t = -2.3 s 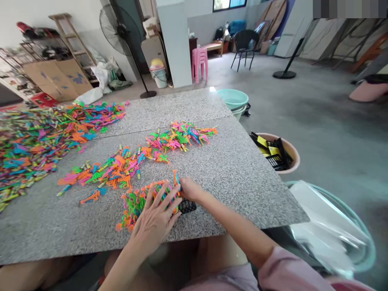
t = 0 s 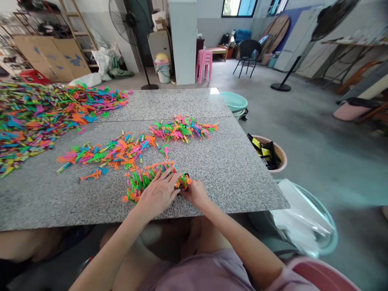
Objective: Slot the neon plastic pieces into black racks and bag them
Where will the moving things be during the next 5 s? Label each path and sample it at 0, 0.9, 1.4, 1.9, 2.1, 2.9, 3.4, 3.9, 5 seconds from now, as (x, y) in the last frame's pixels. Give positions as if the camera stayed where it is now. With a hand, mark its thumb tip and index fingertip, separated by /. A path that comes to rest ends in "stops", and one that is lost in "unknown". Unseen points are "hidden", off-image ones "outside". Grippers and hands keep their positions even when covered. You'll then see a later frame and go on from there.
green and pink plastic pieces: (164, 150) (174, 155) (192, 151) (194, 161) (189, 166) (175, 176) hidden hidden hidden
green and orange plastic pieces: hidden hidden hidden hidden hidden hidden hidden (195, 147) (184, 186)
left hand: (178, 188)/(183, 175) (180, 194)/(182, 185) (178, 193)/(181, 185) (178, 193)/(180, 184) (178, 193)/(180, 184) (178, 193)/(180, 184) (177, 193)/(184, 182) (178, 193)/(183, 183) (177, 193)/(184, 178)
right hand: (181, 189)/(182, 188) (185, 155)/(180, 155) (190, 153)/(196, 149) (203, 168)/(200, 166) (191, 174)/(190, 172) (177, 181)/(172, 176) (179, 164)/(176, 157) (196, 158)/(196, 157) (182, 197)/(185, 199)

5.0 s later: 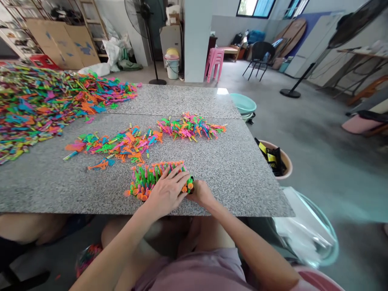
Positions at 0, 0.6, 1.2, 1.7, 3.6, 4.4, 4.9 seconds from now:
pink and orange plastic pieces: hidden hidden hidden (218, 165) (205, 160) (188, 188) (199, 183)
left hand: (184, 192)/(192, 178) (191, 192)/(193, 184) (186, 196)/(192, 186) (189, 196)/(191, 190) (189, 193)/(198, 175) (188, 194)/(197, 173) (186, 190)/(195, 172)
right hand: (187, 197)/(189, 199) (186, 197)/(182, 196) (196, 146)/(193, 144) (215, 176)/(214, 175) (196, 170)/(197, 164) (189, 198)/(189, 192) (191, 191)/(192, 193)

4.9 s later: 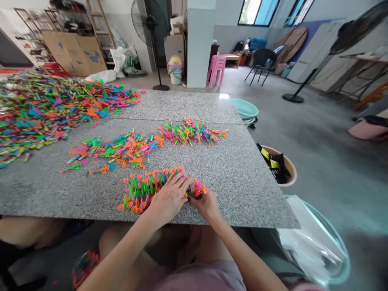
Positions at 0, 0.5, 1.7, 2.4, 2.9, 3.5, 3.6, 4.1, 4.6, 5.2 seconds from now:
green and orange plastic pieces: hidden hidden (201, 167) (209, 161) (210, 161) (208, 183) (208, 183) (209, 186) (211, 193) (214, 193)
left hand: (185, 196)/(195, 177) (182, 195)/(194, 176) (190, 196)/(193, 188) (186, 196)/(192, 189) (188, 195)/(191, 189) (215, 180)/(211, 184) (215, 182)/(212, 185) (215, 182)/(206, 181) (220, 192)/(205, 188) (221, 192)/(208, 188)
right hand: (191, 196)/(192, 199) (189, 197)/(188, 195) (204, 171)/(205, 172) (198, 167)/(195, 167) (205, 172)/(212, 162) (210, 202)/(212, 201) (211, 201)/(210, 195) (227, 193)/(220, 184) (227, 204)/(223, 197) (224, 206)/(221, 203)

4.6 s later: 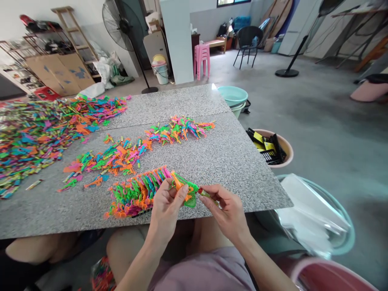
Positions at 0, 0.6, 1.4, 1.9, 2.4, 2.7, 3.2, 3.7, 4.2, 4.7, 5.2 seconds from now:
green and orange plastic pieces: (186, 189) (189, 188) (185, 171) (174, 176) (172, 174) hidden hidden hidden hidden hidden hidden
blue and orange plastic pieces: hidden hidden hidden hidden hidden hidden (182, 165) (200, 173) (180, 189) hidden hidden
left hand: (190, 187)/(181, 185) (194, 186)/(185, 185) (173, 196)/(178, 185) (172, 196)/(176, 184) (176, 195)/(180, 184) (177, 195)/(183, 184) (178, 194)/(182, 186) (169, 196)/(180, 173) (175, 196)/(180, 172) (173, 204)/(176, 194) (173, 202)/(177, 192)
right hand: (202, 197)/(199, 190) (201, 199)/(198, 197) (179, 180)/(179, 176) (174, 182)/(171, 180) (173, 184)/(171, 184) (180, 136)/(180, 136) (184, 158)/(176, 155) (194, 183)/(194, 182) (181, 195)/(179, 192) (194, 153)/(190, 146) (203, 166)/(199, 166)

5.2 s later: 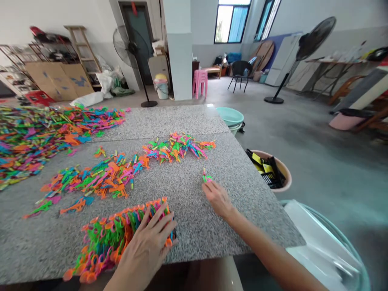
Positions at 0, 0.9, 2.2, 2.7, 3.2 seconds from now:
black rack filled with neon pieces: (124, 240) (124, 240) (183, 216) (182, 226) (181, 239)
clear plastic bag: hidden hidden hidden (311, 248) outside
green and pink plastic pieces: (207, 177) (175, 203) hidden hidden hidden
left hand: (173, 240)/(178, 226) (170, 240)/(177, 228) (205, 255)/(216, 246) unknown
right hand: (206, 190)/(201, 190) (171, 215)/(168, 208) (209, 230)/(205, 221) (308, 273)/(302, 261) (306, 285)/outside

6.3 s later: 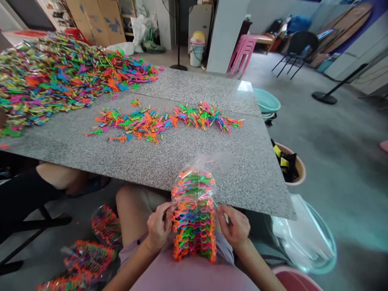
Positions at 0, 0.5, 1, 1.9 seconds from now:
black rack filled with neon pieces: (195, 216) (197, 221) (170, 213) outside
clear plastic bag: (199, 184) (198, 205) (183, 159) (116, 215)
left hand: (171, 208)/(173, 204) (170, 237)/(176, 229) (157, 192)/(157, 192) (89, 258)/(97, 250)
right hand: (220, 212)/(216, 210) (222, 254)/(217, 249) (203, 195)/(211, 204) (154, 221)/(172, 227)

